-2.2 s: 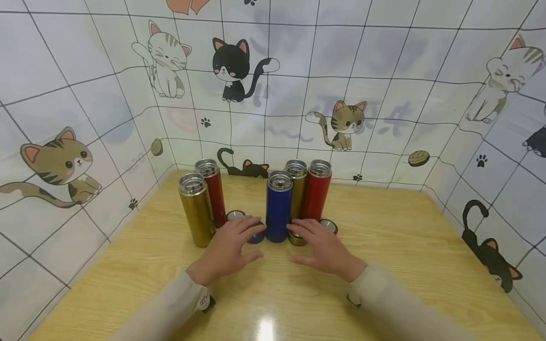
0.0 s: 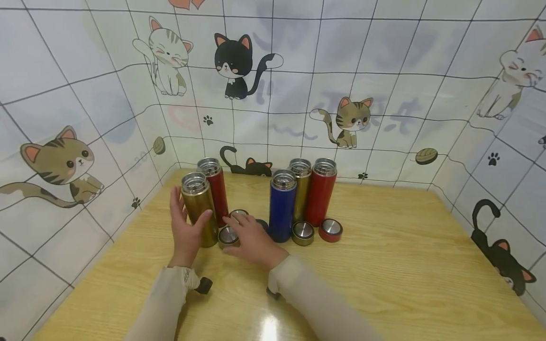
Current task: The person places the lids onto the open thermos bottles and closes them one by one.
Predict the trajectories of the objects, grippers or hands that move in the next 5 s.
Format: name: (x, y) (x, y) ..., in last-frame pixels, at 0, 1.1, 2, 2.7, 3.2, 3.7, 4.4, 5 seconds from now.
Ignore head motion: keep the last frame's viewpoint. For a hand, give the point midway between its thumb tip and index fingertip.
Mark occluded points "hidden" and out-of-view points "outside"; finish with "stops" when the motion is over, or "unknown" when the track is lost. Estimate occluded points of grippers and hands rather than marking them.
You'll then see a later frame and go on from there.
gold thermos bottle: (200, 213) (201, 214) (202, 215) (210, 218) (213, 220) stops
gold lid with steel top: (228, 238) (229, 244) (233, 221) (232, 203) (230, 196) (219, 186) (210, 183) (208, 187)
left hand: (195, 198) (203, 203) (204, 205) (212, 207) (215, 208) stops
right hand: (226, 234) (232, 244) (232, 219) (233, 203) (233, 196) (222, 184) (210, 182) (209, 186)

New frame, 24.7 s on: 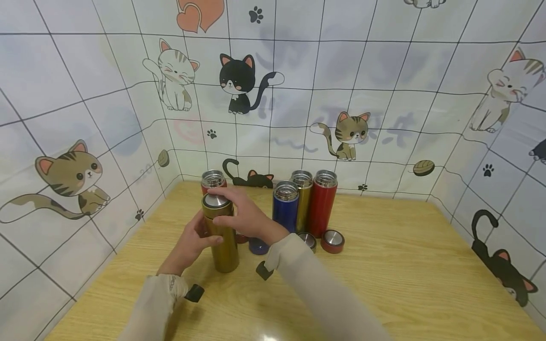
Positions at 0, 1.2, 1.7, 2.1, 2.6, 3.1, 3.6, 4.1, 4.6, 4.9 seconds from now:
gold lid with steel top: (218, 204) (215, 203) (216, 207) (216, 209) (217, 209) (218, 206) (218, 205) (217, 203) (213, 199) (208, 197)
left hand: (224, 220) (223, 220) (223, 224) (225, 228) (225, 226) (227, 223) (226, 220) (225, 220) (219, 214) (215, 211)
right hand: (214, 205) (211, 207) (210, 207) (214, 210) (213, 210) (213, 207) (213, 206) (214, 202) (224, 205) (229, 206)

